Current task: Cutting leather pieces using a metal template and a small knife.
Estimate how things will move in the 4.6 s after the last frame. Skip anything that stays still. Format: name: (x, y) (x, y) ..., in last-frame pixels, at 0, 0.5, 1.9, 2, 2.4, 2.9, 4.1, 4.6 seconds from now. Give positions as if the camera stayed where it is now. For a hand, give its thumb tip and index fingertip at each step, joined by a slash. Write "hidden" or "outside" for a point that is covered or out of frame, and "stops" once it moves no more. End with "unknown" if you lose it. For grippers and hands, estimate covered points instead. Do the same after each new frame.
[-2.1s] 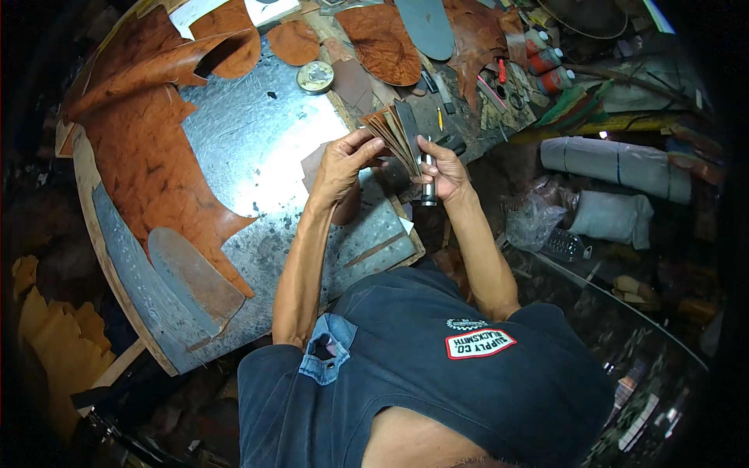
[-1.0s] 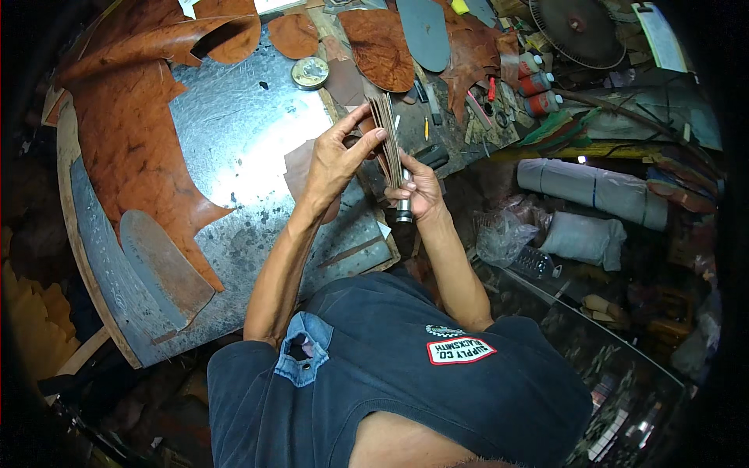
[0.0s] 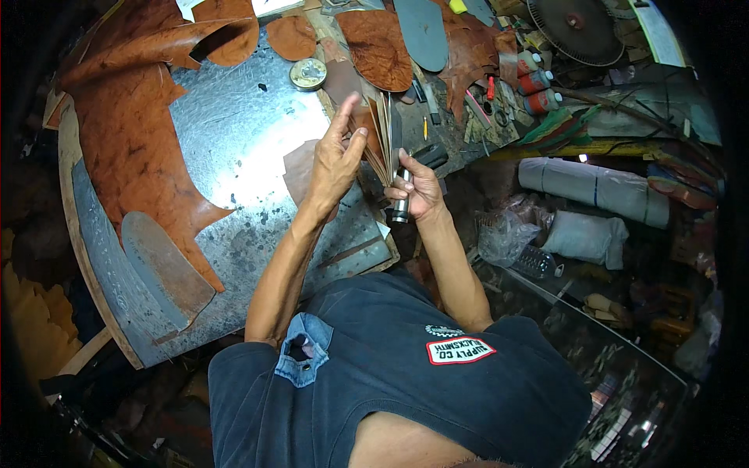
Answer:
small knife with metal handle: (400, 201) (409, 193) (418, 105) (418, 103) (422, 93) (414, 130) (318, 244) (321, 242)
stack of small leather pieces: (377, 138) (375, 141) (361, 137) stops
small pentagonal metal template: (390, 135) (395, 138) (399, 102) (399, 102) (402, 105) (372, 137) (282, 249) (283, 248)
small pentagonal leather piece: (332, 213) (332, 213) (273, 231) (272, 233) (281, 237) (277, 248) hidden hidden
left hand: (364, 127)/(360, 107) (362, 119)/(372, 124) (253, 225)/(246, 215) (246, 221)/(232, 206) (288, 247)/(267, 217) (295, 297)/(286, 275) (284, 279)/(269, 255) (283, 276)/(269, 255)
right hand: (403, 150)/(394, 153) (409, 152)/(411, 155) (397, 117)/(414, 94) (396, 116)/(413, 94) (404, 115)/(427, 96) (390, 133)/(397, 134) (307, 255)/(300, 232) (310, 250)/(299, 229)

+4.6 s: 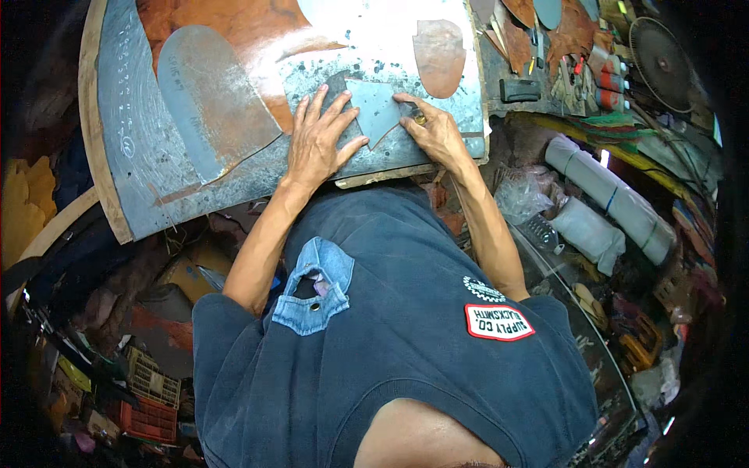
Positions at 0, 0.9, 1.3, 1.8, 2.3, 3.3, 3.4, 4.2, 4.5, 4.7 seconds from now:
small knife with metal handle: (419, 117) (409, 123) (412, 121) (414, 122) (411, 119) (364, 84) (364, 84) (386, 88) (397, 89) (403, 90)
small pentagonal metal template: (374, 110) (361, 118) (363, 114) stops
left hand: (363, 140)/(355, 112) (356, 146)/(347, 118) (357, 142)/(349, 113) (359, 144)/(351, 116) (362, 141)/(353, 115) (370, 138)/(367, 102) (370, 138)/(367, 102) (367, 125)/(376, 92) (363, 117)/(377, 90) (363, 118)/(378, 89)
right hand: (404, 121)/(398, 96) (398, 125)/(392, 102) (399, 123)/(393, 99) (399, 123)/(394, 101) (400, 120)/(395, 97) (374, 88)/(361, 77) (373, 89)/(358, 78) (398, 94)/(386, 85) (410, 94)/(397, 85) (414, 94)/(402, 84)

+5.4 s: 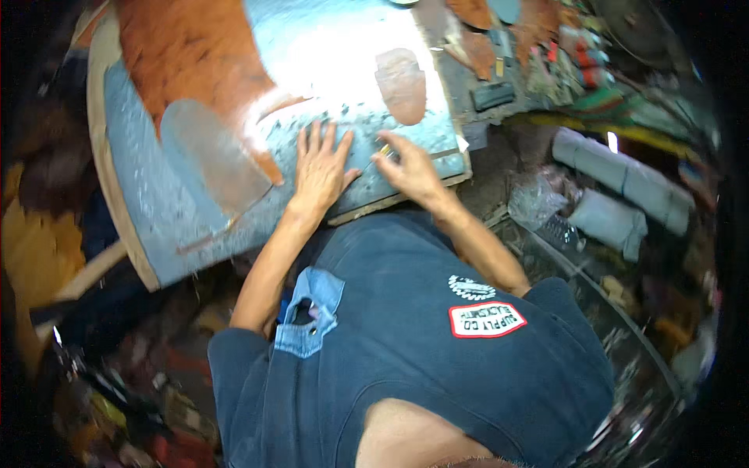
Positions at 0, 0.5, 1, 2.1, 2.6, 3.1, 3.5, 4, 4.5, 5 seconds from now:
small knife with metal handle: (386, 151) (377, 148) (366, 151) (467, 59) (473, 65) (415, 107) (316, 169) (312, 174) (396, 144) (374, 135)
small pentagonal metal template: (357, 152) (357, 152) (340, 154) (455, 52) (459, 57) (470, 59) stops
large arch-shaped metal template: (214, 161) (214, 161) (214, 161) (214, 161) (214, 161) (214, 161) (209, 162) (214, 163) (306, 134) (280, 121)
arch-shaped brown leather piece: hidden hidden hidden hidden hidden hidden hidden hidden (184, 192) (202, 201)
left hand: (355, 171)/(350, 131) (341, 155)/(339, 121) (328, 169)/(328, 145) (336, 178)/(320, 149) (339, 178)/(340, 162) (311, 216)/(300, 209) (233, 206)/(199, 207) (212, 197)/(219, 189) (157, 224)/(156, 214) (157, 214)/(175, 197)
right hand: (377, 155)/(384, 130) (361, 157)/(364, 157) (355, 151)/(373, 126) (454, 65)/(472, 39) (464, 75)/(468, 41) (394, 116)/(389, 111) (299, 187)/(301, 174) (283, 172)/(291, 161) (381, 143)/(394, 132) (250, 176)/(239, 145)

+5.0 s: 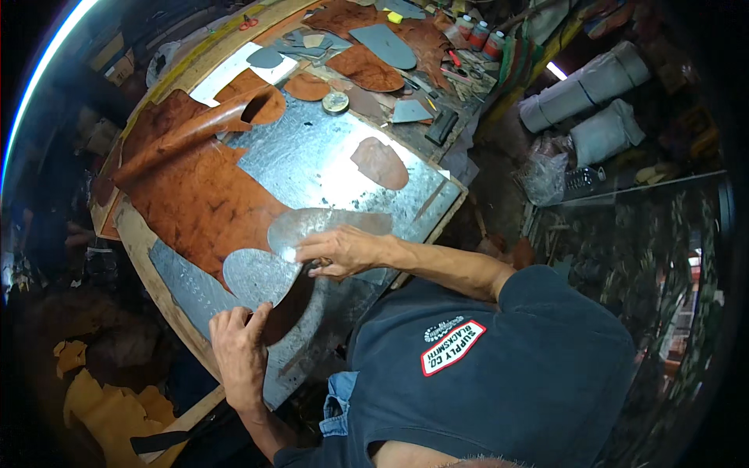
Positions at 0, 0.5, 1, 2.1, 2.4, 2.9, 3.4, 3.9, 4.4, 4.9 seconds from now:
small knife with metal handle: (384, 211) (364, 215) (404, 91) (318, 232) (348, 307) (322, 311) (353, 257) (390, 239) (422, 243) (452, 255)
large arch-shaped metal template: (328, 228) (328, 228) (328, 228) (328, 228) (328, 228) (328, 228) (295, 267) (319, 255) (346, 240) (358, 242)
arch-shaped brown leather piece: (287, 307) (322, 227) (316, 234) (263, 322) (257, 334) (240, 356) hidden hidden hidden hidden
arch-shaped brown leather piece: (365, 68) (365, 68) (366, 70) (242, 216) (269, 305) (251, 341) (239, 364) stops
large brown leather hide: (193, 187) (193, 187) (193, 187) (193, 187) (193, 187) (193, 187) (193, 187) (193, 187) (193, 187) (228, 223)
left hand: (255, 326)/(265, 307) (324, 274)/(314, 276) (339, 266)/(314, 267) (282, 358)/(271, 354) (301, 344)/(294, 338) (269, 385)/(257, 382) (253, 417)/(247, 423) (372, 276)/(334, 258) (405, 277)/(380, 251) (289, 270)/(288, 267)
right hand: (314, 278)/(295, 260) (357, 226)/(360, 229) (392, 92)/(397, 93) (278, 208)/(274, 195) (325, 308)/(326, 301) (314, 325)/(312, 320) (349, 265)/(340, 242) (386, 251)/(379, 212) (405, 253)/(409, 256) (429, 249)/(432, 258)

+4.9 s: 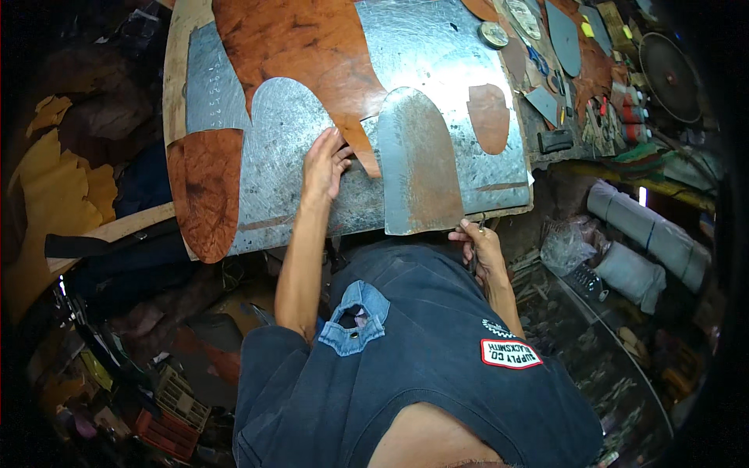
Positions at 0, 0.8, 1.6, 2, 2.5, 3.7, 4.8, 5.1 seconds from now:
small knife with metal handle: (476, 243) (517, 215) (456, 70) (463, 64) (473, 54) (472, 148) hidden hidden
large arch-shaped metal template: (418, 161) (469, 134) (360, 2) stops
large brown leather hide: (298, 47) (294, 94) (275, 43) stops
small rounded metal template: hidden hidden hidden hidden hidden (451, 103) (439, 110) (435, 111)
left hand: (326, 132)/(324, 128) (375, 199)/(370, 214) (433, 214)/(423, 177) (386, 221)/(370, 188) (384, 218)/(372, 188) (426, 149)/(418, 109) (430, 148)/(417, 103) (420, 138)/(414, 100)
right hand: (464, 221)/(458, 229) (528, 189)/(528, 180) (443, 89)/(455, 56) (452, 85)/(453, 43) (458, 73)/(459, 29) (464, 115)/(456, 118) (458, 136)/(451, 119) (451, 160)/(446, 150)

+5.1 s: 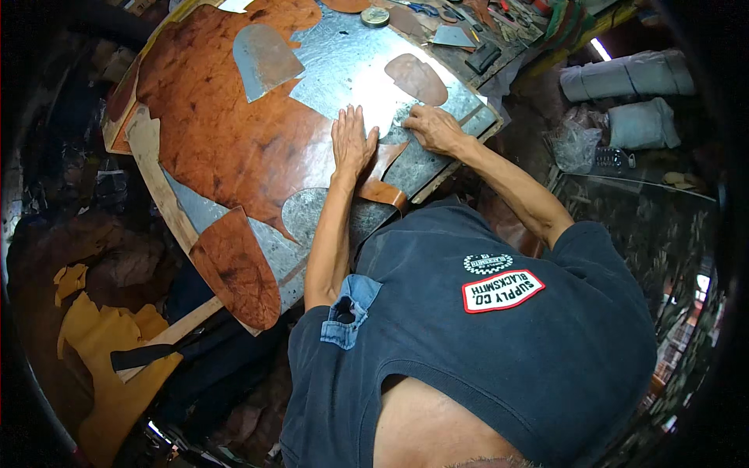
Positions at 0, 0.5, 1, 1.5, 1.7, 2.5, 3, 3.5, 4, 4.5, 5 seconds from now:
small knife with metal handle: hidden hidden hidden hidden hidden hidden hidden hidden hidden (444, 199) (350, 167)
small rounded metal template: (377, 103) (362, 93) (338, 122) (350, 164) (353, 165) (352, 164) (350, 166) (355, 165) (355, 160) (354, 153) (354, 153)
left hand: (382, 131)/(357, 106) (381, 127)/(369, 108) (308, 100)/(307, 95) (327, 162)/(309, 150) (364, 200)/(337, 182) (364, 201)/(340, 183) (367, 200)/(344, 181) (342, 174)/(334, 154) (342, 182)/(333, 159) (343, 180)/(342, 163) (376, 136)/(378, 142)
right hand: (416, 131)/(407, 126) (406, 109)/(399, 103) (368, 111)/(364, 98) (387, 149)/(383, 140) (390, 160)/(378, 143) (391, 175)/(381, 160) (394, 173)/(384, 158) (392, 172)/(380, 158) (393, 178)/(381, 163) (424, 189)/(420, 186) (341, 172)/(340, 156)

